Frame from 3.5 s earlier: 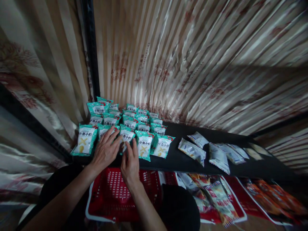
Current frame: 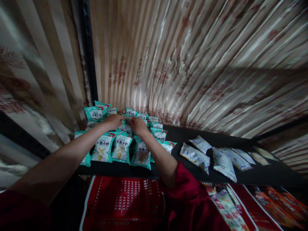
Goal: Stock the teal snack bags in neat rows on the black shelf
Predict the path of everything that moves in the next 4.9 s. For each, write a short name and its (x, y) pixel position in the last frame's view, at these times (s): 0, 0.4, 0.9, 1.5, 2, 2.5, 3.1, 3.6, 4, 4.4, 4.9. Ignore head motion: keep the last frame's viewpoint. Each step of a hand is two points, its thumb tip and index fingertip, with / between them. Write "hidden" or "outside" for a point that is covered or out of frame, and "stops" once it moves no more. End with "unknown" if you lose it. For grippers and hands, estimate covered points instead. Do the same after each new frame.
left hand: (122, 122)/(123, 123) (122, 122)/(122, 124) (121, 122)/(123, 124) (122, 122)/(123, 122) (117, 113)/(118, 116) (114, 114)/(117, 115) (120, 114)/(122, 112) (119, 114)/(122, 115) stops
right hand: (132, 121)/(131, 122) (134, 118)/(134, 118) (132, 117)/(132, 115) (132, 117)/(133, 115) (132, 116)/(132, 117) (131, 116)/(132, 118) (131, 115)/(131, 117) (134, 111)/(133, 112) (136, 112)/(135, 110) stops

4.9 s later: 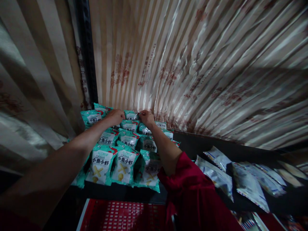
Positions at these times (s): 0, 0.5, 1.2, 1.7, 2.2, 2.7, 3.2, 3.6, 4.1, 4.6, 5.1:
left hand: (121, 119)/(125, 120) (122, 118)/(126, 120) (123, 117)/(126, 118) (127, 117)/(129, 116) (127, 117)/(128, 116) (131, 116)/(128, 119) (131, 115)/(128, 118) (131, 113)/(128, 118) (130, 115)/(128, 119) stops
right hand: (139, 115)/(138, 114) (140, 115)/(139, 115) (138, 116)/(136, 115) (138, 116)/(137, 114) (147, 118)/(145, 117) (149, 120)/(146, 119) (148, 120)/(145, 117) (149, 121)/(147, 120) (148, 117)/(147, 117) (145, 117)/(144, 117) (145, 118)/(144, 118)

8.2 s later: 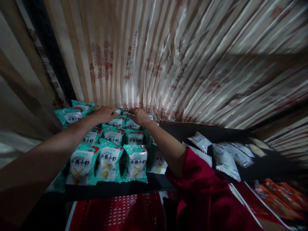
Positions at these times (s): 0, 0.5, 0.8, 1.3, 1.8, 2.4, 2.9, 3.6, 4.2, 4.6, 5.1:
left hand: (118, 113)/(117, 111) (130, 126)/(134, 123) (139, 179)/(154, 172) (151, 210)/(159, 204) (139, 194)/(144, 191) (135, 192)/(143, 184) (136, 192)/(143, 185) (136, 192)/(141, 186) (134, 194)/(140, 188) (132, 192)/(137, 187) (137, 191)/(142, 185)
right hand: (131, 116)/(129, 113) (135, 130)/(132, 131) (134, 130)/(131, 132) (133, 131)/(129, 131) (132, 128)/(129, 127) (131, 126)/(128, 126) (129, 123)/(129, 124) (131, 127)/(129, 127) (145, 178)/(140, 162) (139, 187)/(136, 169) (148, 189)/(144, 174)

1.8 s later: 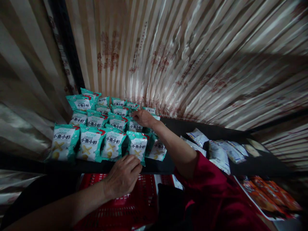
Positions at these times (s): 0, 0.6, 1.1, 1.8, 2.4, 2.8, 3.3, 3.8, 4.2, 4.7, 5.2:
left hand: (138, 171)/(142, 169) (135, 171)/(141, 165) (136, 170)/(141, 166) (135, 170)/(140, 167) (134, 171)/(139, 168) (132, 170)/(136, 167) (137, 168)/(141, 164) (152, 184)/(156, 178) (152, 180)/(157, 172) (148, 173)/(154, 166) (149, 172)/(156, 164)
right hand: (135, 118)/(132, 118) (134, 116)/(131, 116) (133, 113)/(132, 114) (134, 117)/(132, 117) (144, 159)/(141, 146) (138, 166)/(137, 153) (146, 167)/(143, 156) (162, 164)/(169, 154) (158, 162)/(163, 152) (159, 162)/(161, 151) (173, 148)/(161, 139)

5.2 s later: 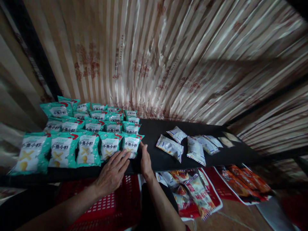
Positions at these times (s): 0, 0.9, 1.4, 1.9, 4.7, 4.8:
right hand: (146, 145)/(137, 138) (148, 132)/(141, 129) (145, 131)/(137, 128) (147, 127)/(140, 125) unknown

